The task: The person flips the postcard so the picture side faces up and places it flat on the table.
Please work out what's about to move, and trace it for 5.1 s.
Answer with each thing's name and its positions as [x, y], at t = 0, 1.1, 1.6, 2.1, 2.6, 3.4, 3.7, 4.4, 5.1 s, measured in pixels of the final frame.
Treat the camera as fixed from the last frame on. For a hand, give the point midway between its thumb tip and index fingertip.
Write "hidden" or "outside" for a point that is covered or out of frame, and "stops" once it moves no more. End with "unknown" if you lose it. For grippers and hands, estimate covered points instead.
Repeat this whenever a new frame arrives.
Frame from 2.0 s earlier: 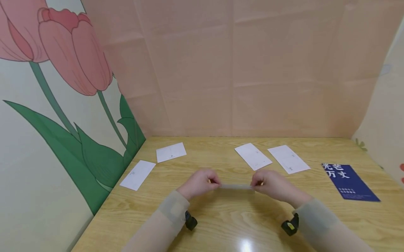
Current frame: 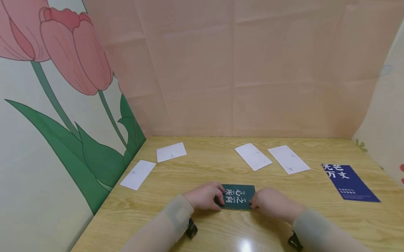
green postcard with white characters: [236, 197] [235, 196] [237, 199] [235, 195] [231, 190] [223, 175] [221, 171] [216, 161] [213, 153]
red postcard with white back: [289, 159] [289, 159] [289, 159] [289, 159] [289, 159] [289, 159] [289, 159] [289, 160] [294, 166]
left hand: [230, 210] [232, 203] [233, 215] [240, 220] [245, 220] [236, 197] [233, 191] [227, 178] [225, 168]
right hand: [260, 211] [260, 208] [255, 196] [247, 195] [244, 189] [269, 174] [282, 174] [289, 175] [293, 183]

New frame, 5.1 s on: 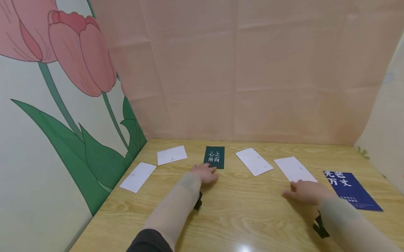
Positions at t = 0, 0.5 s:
red postcard with white back: [295, 172] [299, 181]
right hand: [294, 189] [298, 201]

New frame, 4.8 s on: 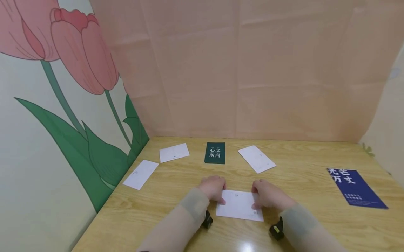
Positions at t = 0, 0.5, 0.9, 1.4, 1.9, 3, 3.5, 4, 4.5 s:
red postcard with white back: [240, 205] [239, 204] [240, 204] [240, 203] [239, 202] [239, 187] [239, 184] [239, 187] [239, 190]
left hand: [233, 198] [233, 197] [232, 198] [232, 196] [231, 190] [231, 179] [230, 181] [229, 187] [231, 195]
right hand: [260, 201] [260, 200] [259, 200] [260, 200] [262, 194] [263, 183] [264, 185] [265, 191] [265, 200]

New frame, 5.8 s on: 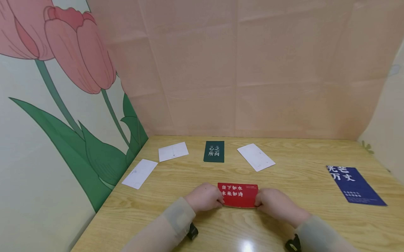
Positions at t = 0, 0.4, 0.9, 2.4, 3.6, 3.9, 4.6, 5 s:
red postcard with white back: [239, 195] [239, 195] [239, 196] [241, 195] [286, 192] [293, 191] [295, 188] [296, 186]
white postcard: [256, 157] [256, 157] [256, 157] [256, 157] [256, 157] [256, 157] [253, 161] [250, 166]
left hand: [231, 207] [231, 208] [231, 208] [233, 205] [263, 181] [268, 180] [266, 184] [265, 192]
right hand: [265, 210] [264, 211] [265, 211] [243, 214] [287, 209] [293, 207] unknown

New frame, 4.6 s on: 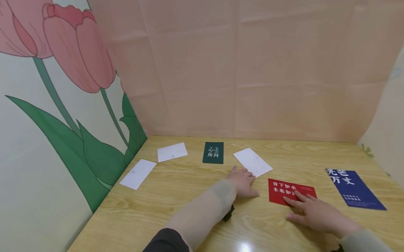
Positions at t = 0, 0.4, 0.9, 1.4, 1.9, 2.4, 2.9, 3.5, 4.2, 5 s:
red postcard with white back: [295, 191] [296, 189] [296, 180] [291, 172] [289, 166] stops
white postcard: [252, 162] [249, 168] [247, 171] [243, 176] [243, 176] [243, 177] [239, 184] [236, 195] [236, 202] [237, 209]
left hand: [266, 186] [264, 195] [264, 198] [266, 205] [266, 201] [248, 183] [247, 193] [246, 210] [248, 221] [236, 221]

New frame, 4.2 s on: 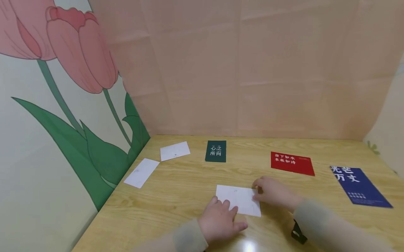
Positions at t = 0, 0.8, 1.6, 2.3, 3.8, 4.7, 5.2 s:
white postcard: [239, 200] [239, 207] [239, 207] [238, 206] [238, 206] [240, 200] [238, 190]
left hand: [251, 219] [239, 219] [229, 199] [229, 198] [229, 198] [230, 189] [230, 185]
right hand: [260, 195] [260, 201] [260, 200] [259, 199] [259, 199] [263, 192] [263, 186]

